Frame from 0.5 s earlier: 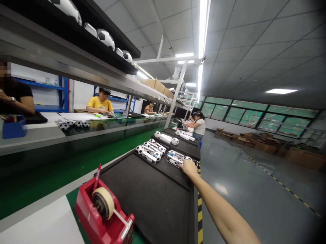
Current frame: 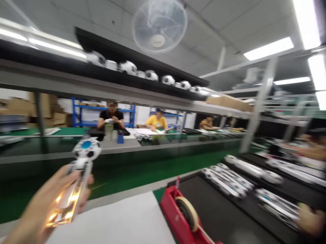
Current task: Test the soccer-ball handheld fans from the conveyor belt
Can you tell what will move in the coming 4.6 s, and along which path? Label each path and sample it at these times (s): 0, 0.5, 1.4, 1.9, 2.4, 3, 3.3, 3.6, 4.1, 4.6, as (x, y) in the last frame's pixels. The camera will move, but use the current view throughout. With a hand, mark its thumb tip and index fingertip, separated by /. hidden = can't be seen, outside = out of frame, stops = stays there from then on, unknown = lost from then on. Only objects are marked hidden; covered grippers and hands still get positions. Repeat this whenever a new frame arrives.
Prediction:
soccer-ball handheld fan: hidden (51, 178) (72, 182) (71, 168) (68, 168) (78, 167) (65, 174) (51, 184) (44, 202) (46, 199)

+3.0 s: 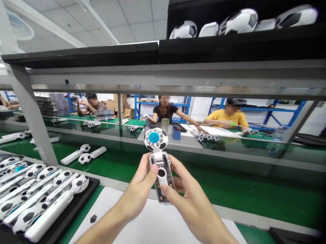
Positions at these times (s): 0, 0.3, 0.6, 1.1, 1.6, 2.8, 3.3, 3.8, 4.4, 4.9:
soccer-ball handheld fan: (160, 166) (149, 168) (141, 176) (137, 191) (139, 190) hidden hidden hidden (177, 164) (186, 162)
soccer-ball handheld fan: (92, 155) (92, 155) (92, 155) (92, 155) (92, 155) (92, 155) (120, 161) (127, 163) (133, 158) (141, 149)
left hand: (157, 159)/(162, 157) (144, 150)/(145, 146) (141, 151)/(136, 138) (127, 143)/(135, 144) (124, 141)/(133, 143) (143, 157)/(144, 148) (121, 167)/(119, 160) (131, 159)/(127, 151) (140, 155)/(137, 156) (147, 158)/(144, 140)
right hand: (162, 178)/(160, 155) (161, 189)/(151, 161) (149, 195)/(144, 164) (138, 206)/(140, 171) (140, 207)/(143, 173) unknown

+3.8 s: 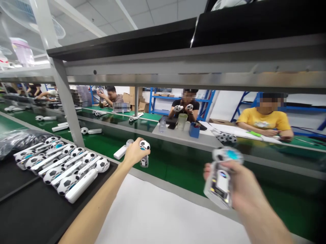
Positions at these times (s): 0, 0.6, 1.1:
soccer-ball handheld fan: hidden (203, 161) (216, 160)
soccer-ball handheld fan: (145, 153) (152, 149) (165, 139)
left hand: (147, 150)/(144, 142) (158, 147)/(154, 148) (168, 150)/(165, 132)

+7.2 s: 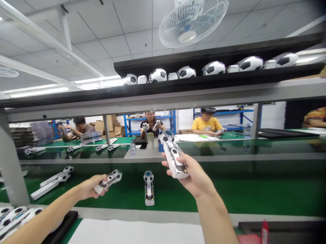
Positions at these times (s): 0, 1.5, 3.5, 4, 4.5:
soccer-ball handheld fan: (173, 155) (139, 164) hidden hidden (161, 165)
soccer-ball handheld fan: (108, 182) (90, 167) (46, 174) (75, 171) (91, 169)
left hand: (110, 180)/(108, 182) (114, 192)/(121, 170) (90, 160)/(88, 165) unknown
right hand: (176, 158)/(169, 150) (132, 177)/(147, 148) unknown

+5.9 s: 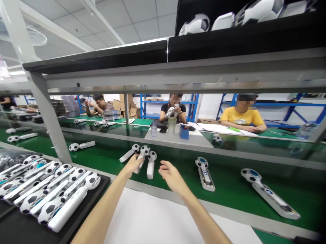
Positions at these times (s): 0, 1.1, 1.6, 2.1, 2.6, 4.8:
soccer-ball handheld fan: (141, 159) (179, 172) stops
soccer-ball handheld fan: (129, 153) (151, 158) hidden hidden hidden hidden
soccer-ball handheld fan: (151, 165) (197, 152) (205, 150) (201, 145) (202, 154) hidden
left hand: (145, 158)/(144, 158) (147, 155)/(150, 160) (149, 147)/(161, 146) (163, 155)/(155, 141) (171, 163)/(170, 152) unknown
right hand: (159, 168)/(160, 163) (197, 157)/(193, 153) (216, 155)/(203, 147) (194, 158)/(204, 135) (198, 171)/(193, 143) unknown

